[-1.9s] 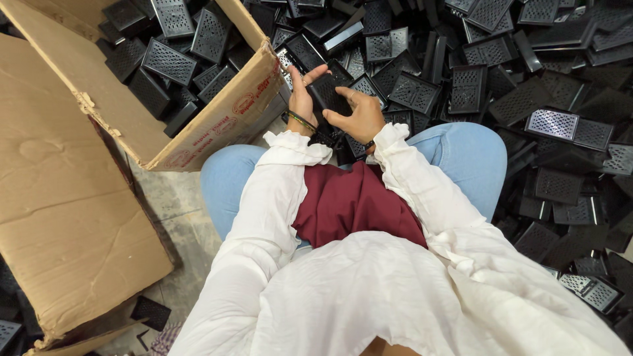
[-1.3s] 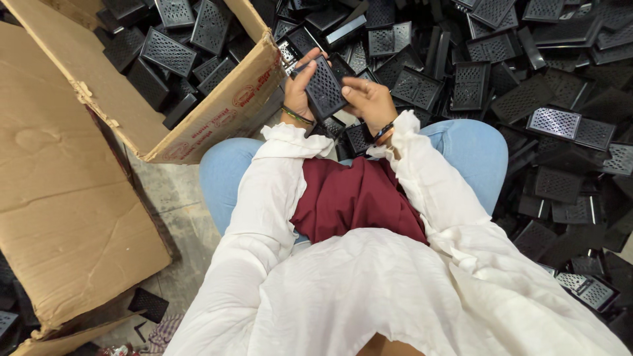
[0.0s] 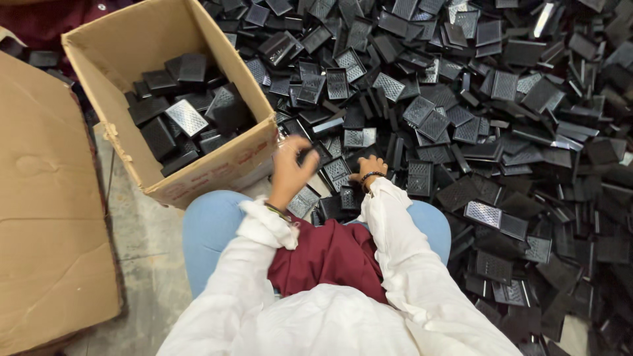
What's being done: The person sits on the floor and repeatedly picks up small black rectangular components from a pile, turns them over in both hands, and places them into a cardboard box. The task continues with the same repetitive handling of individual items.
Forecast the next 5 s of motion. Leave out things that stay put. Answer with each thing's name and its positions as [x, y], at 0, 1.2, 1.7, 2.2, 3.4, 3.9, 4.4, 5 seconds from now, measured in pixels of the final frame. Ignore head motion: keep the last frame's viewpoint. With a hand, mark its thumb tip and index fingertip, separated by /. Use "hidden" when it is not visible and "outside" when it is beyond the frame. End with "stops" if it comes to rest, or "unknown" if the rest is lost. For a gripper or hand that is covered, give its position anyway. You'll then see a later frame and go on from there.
black plastic case base: hidden [302, 172] [308, 176] [305, 186] [310, 168] [305, 162] hidden hidden
black perforated case lid: hidden hidden [429, 107] [415, 115] [312, 169] [306, 161] hidden hidden
black plastic case base: hidden hidden hidden hidden hidden hidden [301, 200] [319, 155]
left hand: [310, 151]/[303, 143] [301, 148]/[301, 145] [312, 155]/[311, 156] [316, 158]/[317, 158] [309, 149]/[314, 142] [304, 146]/[306, 137] [252, 93]/[199, 80] [322, 171]/[310, 138]
right hand: [348, 179]/[359, 158] [408, 118]/[422, 108] [397, 114]/[412, 99] [401, 123]/[405, 113] [303, 182]/[315, 163] [325, 173]/[324, 168] [304, 216]/[305, 210] [324, 163]/[324, 164]

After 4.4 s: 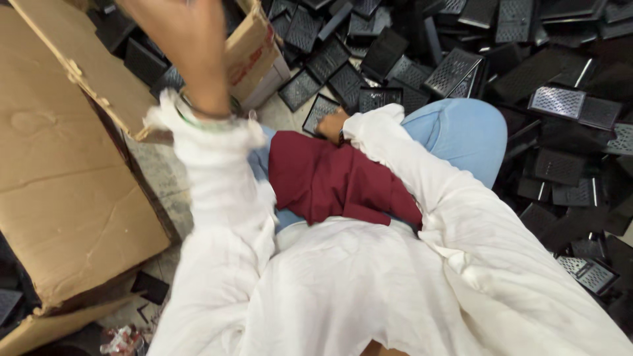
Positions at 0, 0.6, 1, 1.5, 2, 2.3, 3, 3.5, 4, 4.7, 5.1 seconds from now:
black plastic case base: [320, 115] [333, 55] [321, 70] [321, 74] [319, 83] [319, 93] [325, 84] [317, 79] [321, 69] [317, 63] [293, 39]
black perforated case lid: hidden hidden hidden hidden hidden hidden outside [326, 65] [320, 67] [317, 63] [293, 39]
left hand: outside [339, 77]/[318, 32] [311, 43]/[316, 31] [321, 51]/[320, 45] [320, 52]/[321, 53] [321, 58]/[324, 61] [334, 55]/[336, 63] [316, 47]/[319, 55] [279, 37]/[320, 36] [315, 46]/[314, 27] [250, 14]/outside
right hand: [327, 133]/[326, 126] [339, 67]/[340, 67] [439, 39]/outside [436, 27]/outside [408, 23]/[423, 6] outside outside [321, 84]/[337, 50] [316, 86]/[324, 60] [334, 73]/[331, 57] [349, 65]/[348, 49]

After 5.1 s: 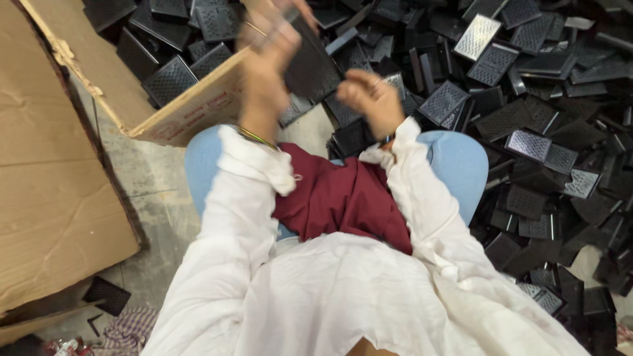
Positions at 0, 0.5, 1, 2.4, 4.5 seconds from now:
black perforated plastic case: hidden [382, 50] [321, 92] [322, 98] hidden
left hand: [271, 31]/[264, 14] [326, 84]/[317, 67] [319, 72]/[317, 67] [282, 57]/[324, 62] [292, 62]/[297, 60]
right hand: [354, 91]/[354, 76] [361, 59]/[366, 48] [338, 92]/[341, 92] [321, 113]/[331, 88] [314, 26]/[320, 23]

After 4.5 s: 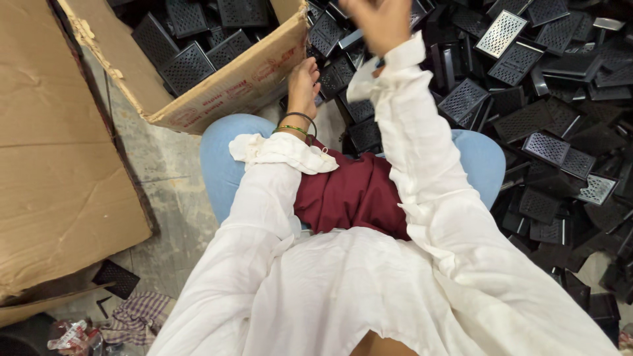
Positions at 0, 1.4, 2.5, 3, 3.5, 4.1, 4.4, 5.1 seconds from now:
black perforated plastic case: hidden hidden hidden hidden hidden [371, 72] [336, 74] [345, 80]
left hand: [312, 53]/[317, 51] [343, 54]/[355, 75] [351, 63]/[350, 46] [336, 53]/[350, 36] [315, 58]/[314, 49] [350, 64]/[331, 56] [343, 58]/[336, 48] [315, 48]/[344, 40]
right hand: [340, 17]/[346, 14] [355, 104]/[365, 93] [337, 104]/[349, 85] [367, 82]/[364, 73] unknown

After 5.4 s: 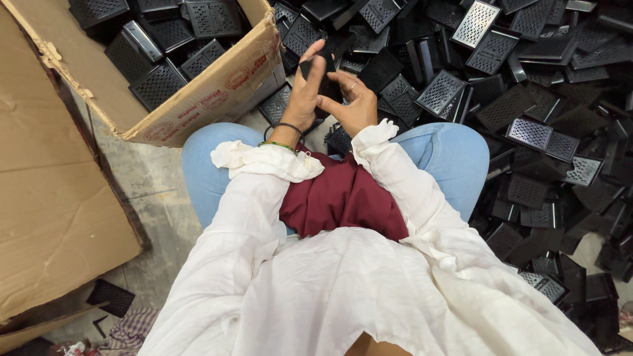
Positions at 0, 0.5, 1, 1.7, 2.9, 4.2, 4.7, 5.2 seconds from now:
black perforated plastic case: hidden hidden hidden hidden [346, 94] [342, 92] [335, 77] hidden
left hand: [310, 58]/[322, 42] [320, 59]/[320, 33] outside [336, 79]/[337, 76] [322, 77]/[331, 77] [327, 67]/[338, 55] [334, 60]/[340, 53] outside
right hand: [318, 101]/[328, 75] [337, 90]/[339, 72] [307, 131]/[303, 128] [391, 127]/[412, 104] [367, 84]/[358, 80] [329, 107]/[341, 83] [358, 88]/[351, 80] [283, 118]/[274, 113]

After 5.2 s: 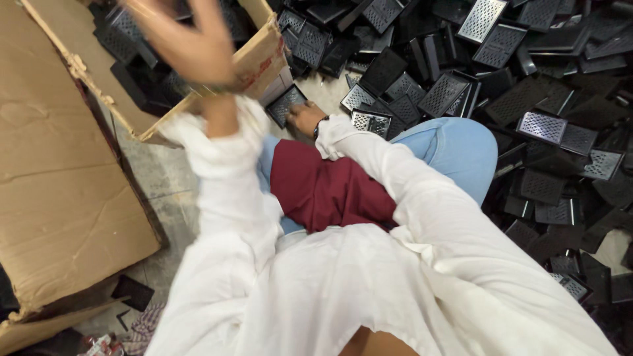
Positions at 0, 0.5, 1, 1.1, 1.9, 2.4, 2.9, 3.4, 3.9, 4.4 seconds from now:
black plastic case base: [287, 105] [324, 92] [317, 97] [316, 98] [326, 96] [325, 85] [330, 86] [346, 58] hidden hidden
black perforated case lid: [405, 89] [405, 89] [405, 89] [400, 87] [335, 83] [325, 82] [330, 83] [346, 55] hidden hidden
black plastic case base: [383, 71] [383, 71] [383, 71] [383, 71] [383, 71] [383, 71] [383, 71] [383, 71] [383, 71] [351, 81]
left hand: outside [321, 62]/[308, 50] [317, 68]/[312, 60] [316, 68]/[311, 60] [324, 66]/[334, 67] [282, 56]/[316, 49] [333, 69]/[330, 52] [341, 75]/[341, 67] [238, 8]/outside [329, 67]/[332, 63]
right hand: [289, 117]/[280, 112] [347, 98]/[345, 97] [406, 106]/[403, 81] [402, 115]/[398, 88] [334, 105]/[343, 86] [326, 108]/[334, 85] [325, 102]/[334, 78] [368, 78]/[366, 70] [389, 65]/[400, 42] [363, 68]/[363, 57]

